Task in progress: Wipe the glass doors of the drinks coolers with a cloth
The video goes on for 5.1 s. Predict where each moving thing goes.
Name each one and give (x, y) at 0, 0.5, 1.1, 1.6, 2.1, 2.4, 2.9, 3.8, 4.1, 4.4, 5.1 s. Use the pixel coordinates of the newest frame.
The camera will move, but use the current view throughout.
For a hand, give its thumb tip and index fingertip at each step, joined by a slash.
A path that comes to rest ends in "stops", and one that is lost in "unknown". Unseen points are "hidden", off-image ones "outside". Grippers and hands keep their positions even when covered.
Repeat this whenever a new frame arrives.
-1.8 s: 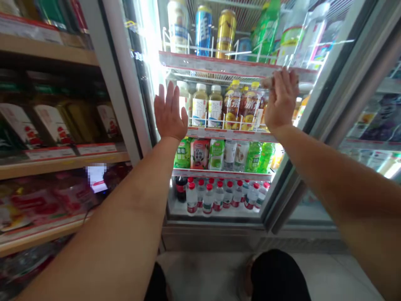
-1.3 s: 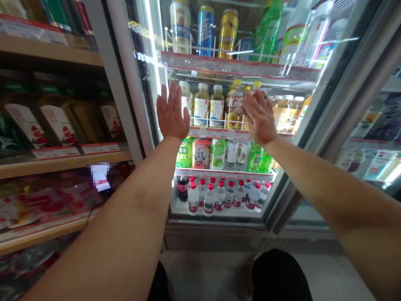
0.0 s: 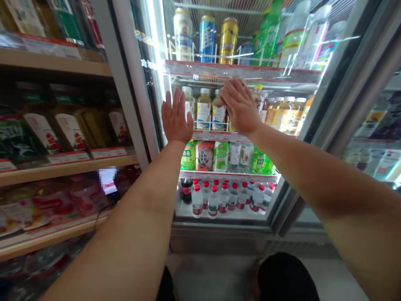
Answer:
beige wiping cloth: (226, 95) (221, 112) (236, 121) (249, 107) (273, 86) (271, 109) (293, 106) (231, 104) (216, 125) (225, 114) (220, 115)
right hand: (227, 108)/(214, 93) (226, 122)/(209, 110) (239, 125)/(223, 121) (251, 116)/(239, 109) (267, 100)/(260, 88) (269, 113)/(263, 103) (290, 114)/(288, 100) (232, 113)/(222, 95) (219, 136)/(206, 123) (229, 127)/(214, 118) (225, 121)/(214, 99)

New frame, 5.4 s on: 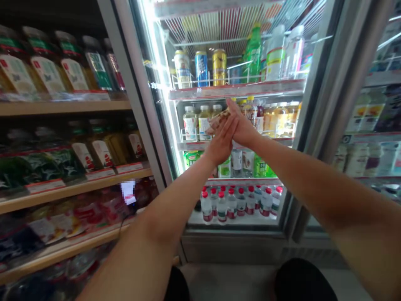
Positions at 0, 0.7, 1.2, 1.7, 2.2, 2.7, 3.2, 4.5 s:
beige wiping cloth: (219, 122) (221, 122) (215, 109) (216, 122) (217, 133) (215, 133) (206, 119) (229, 111)
left hand: (227, 139)/(239, 119) (218, 131)/(231, 127) (215, 121)/(224, 110) (211, 132)/(223, 123) (216, 140)/(225, 129) (217, 143)/(221, 128) (213, 135)/(217, 119) (237, 127)/(247, 114)

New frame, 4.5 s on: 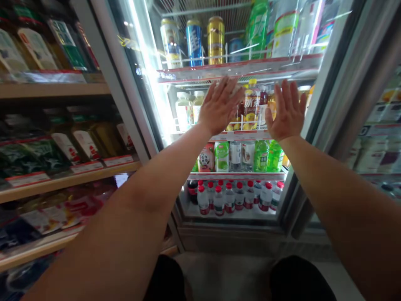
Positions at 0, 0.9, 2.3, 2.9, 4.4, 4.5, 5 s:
beige wiping cloth: (226, 96) (197, 110) (214, 137) (235, 122) (234, 130) (229, 131) (244, 84)
left hand: (235, 115)/(247, 100) (205, 130)/(213, 114) (213, 145)/(227, 137) (236, 134)/(248, 121) (235, 140)/(234, 123) (221, 142)/(221, 123) (191, 136)/(190, 118)
right hand: (266, 108)/(274, 84) (266, 109)/(274, 85) (268, 109)/(273, 86) (268, 109)/(273, 86) (235, 139)/(227, 129) (230, 143)/(225, 132) (245, 102)/(233, 91)

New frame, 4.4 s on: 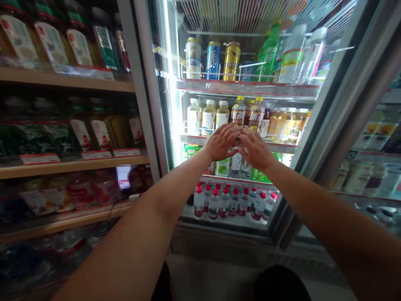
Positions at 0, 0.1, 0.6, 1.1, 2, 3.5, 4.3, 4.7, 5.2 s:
beige wiping cloth: (239, 138) (234, 138) (252, 101) (235, 117) (214, 133) (238, 112) (255, 115) (271, 119) (279, 92)
left hand: (238, 147)/(240, 132) (225, 147)/(228, 130) (198, 138)/(200, 122) (198, 138)/(200, 122) (199, 139)/(200, 122) (197, 140)/(196, 120) stops
right hand: (239, 146)/(233, 137) (234, 149)/(230, 138) (251, 116)/(242, 105) (232, 132)/(225, 119) (212, 139)/(203, 134) (234, 132)/(227, 125) (250, 132)/(242, 125) (260, 133)/(256, 121) (269, 108)/(264, 91)

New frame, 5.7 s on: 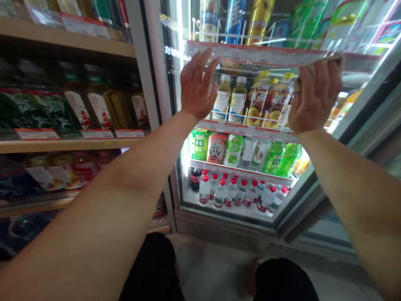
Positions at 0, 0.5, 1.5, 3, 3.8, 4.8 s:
beige wiping cloth: (321, 71) (333, 24) (276, 62) (276, 70) (266, 77) (258, 86)
left hand: (217, 91)/(217, 66) (221, 92)/(225, 62) (218, 90)/(223, 62) (220, 93)/(227, 59) (214, 91)/(223, 62) (216, 91)/(224, 63)
right hand: (296, 95)/(299, 70) (299, 62)/(300, 35) (258, 92)/(254, 71) (259, 96)/(253, 77) (256, 101)/(247, 85) (250, 110)/(238, 99)

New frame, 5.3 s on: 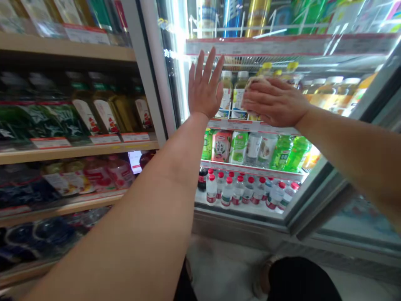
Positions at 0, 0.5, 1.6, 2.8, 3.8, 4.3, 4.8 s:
beige wiping cloth: (257, 90) (276, 68) (285, 64) (317, 60) (294, 56) (281, 68) (304, 49)
right hand: (256, 108)/(243, 101) (263, 99)/(253, 85) (265, 98)/(255, 85) (296, 86)/(292, 63) (277, 87)/(265, 72) (271, 93)/(260, 82) (276, 87)/(268, 73)

